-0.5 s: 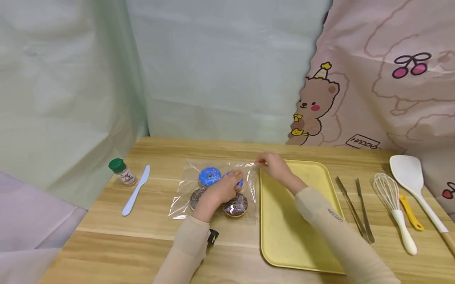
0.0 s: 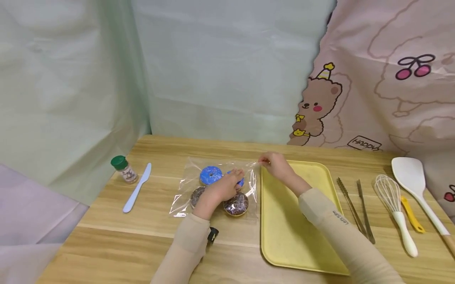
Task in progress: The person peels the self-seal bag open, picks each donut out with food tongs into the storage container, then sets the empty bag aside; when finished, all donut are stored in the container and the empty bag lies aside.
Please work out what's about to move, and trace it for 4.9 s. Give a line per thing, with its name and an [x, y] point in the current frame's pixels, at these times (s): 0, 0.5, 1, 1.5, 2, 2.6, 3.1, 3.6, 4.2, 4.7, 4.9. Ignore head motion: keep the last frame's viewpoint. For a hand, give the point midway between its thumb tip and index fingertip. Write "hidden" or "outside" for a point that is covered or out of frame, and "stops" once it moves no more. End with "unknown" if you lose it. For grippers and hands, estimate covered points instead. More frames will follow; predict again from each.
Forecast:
right hand: [252, 163] [245, 168] [250, 171] [252, 171] [245, 176] [255, 179] [248, 182] [253, 187] [250, 188] [247, 195] [251, 197]

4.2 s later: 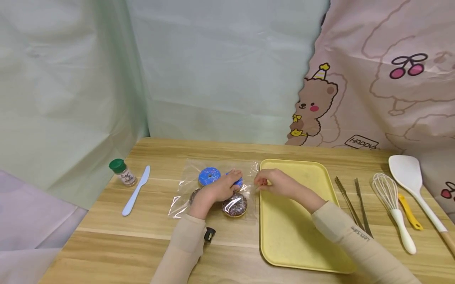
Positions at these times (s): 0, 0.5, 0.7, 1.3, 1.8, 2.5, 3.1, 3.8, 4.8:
right hand: [248, 189] [246, 196] [250, 198] [244, 201] [247, 207] [258, 207] [290, 209] [346, 202] [348, 209]

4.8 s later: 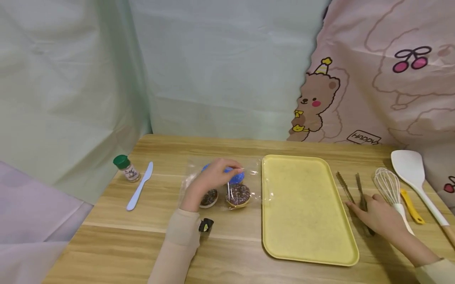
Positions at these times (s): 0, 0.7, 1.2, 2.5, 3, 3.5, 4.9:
metal food tongs: [357, 200] [347, 181] [297, 185] [261, 196] [262, 198] [276, 193] [308, 177]
chocolate sprinkle donut with yellow base: [237, 195] [237, 195] [237, 195] [232, 198] [232, 201] [246, 191] [279, 168]
right hand: [350, 204] [344, 185] [298, 187] [263, 198] [263, 199] [280, 194] [308, 180]

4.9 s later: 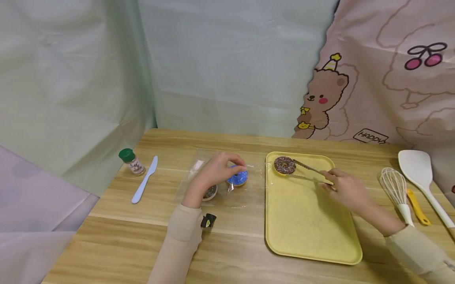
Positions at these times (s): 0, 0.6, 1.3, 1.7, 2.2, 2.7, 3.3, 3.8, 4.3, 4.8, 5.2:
metal food tongs: [314, 175] [316, 177] [293, 183] [269, 178] [263, 178] [263, 177] [262, 179] [271, 179] [298, 181] [328, 180] [347, 183]
blue frosted donut: [237, 177] [237, 177] [237, 177] [237, 177] [237, 177] [237, 177] [234, 176] [242, 176] [267, 173] [295, 167] [316, 167]
right hand: [313, 179] [317, 182] [292, 186] [270, 180] [263, 179] [263, 179] [261, 181] [271, 181] [300, 184] [331, 186] [349, 189]

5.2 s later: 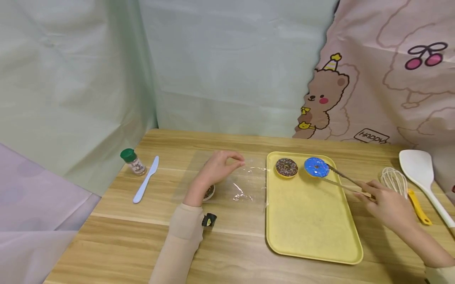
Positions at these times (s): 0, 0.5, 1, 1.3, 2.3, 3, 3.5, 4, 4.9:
metal food tongs: [348, 183] [347, 184] [352, 183] [342, 182] [264, 183] [238, 179] [230, 185] [232, 183] [261, 178]
chocolate sprinkle donut with pale base: [208, 191] [208, 191] [208, 191] [208, 191] [208, 191] [208, 191] [208, 191] [207, 188] [232, 175]
right hand: [349, 189] [349, 189] [353, 189] [341, 188] [265, 184] [235, 184] [229, 187] [229, 188] [262, 181]

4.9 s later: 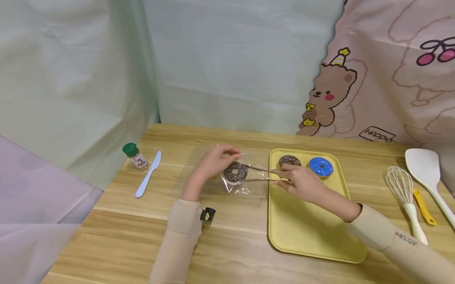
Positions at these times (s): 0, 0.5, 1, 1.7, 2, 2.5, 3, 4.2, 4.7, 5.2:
metal food tongs: [264, 175] [300, 189] [318, 207] [330, 222] [331, 222] [322, 197] [288, 178] [242, 170] [236, 169] [238, 170]
chocolate sprinkle donut with pale base: [235, 172] [269, 180] [286, 198] [295, 213] stops
right hand: [265, 178] [304, 193] [324, 214] [335, 229] [339, 227] [323, 200] [289, 182] [236, 173] [237, 172] [234, 175]

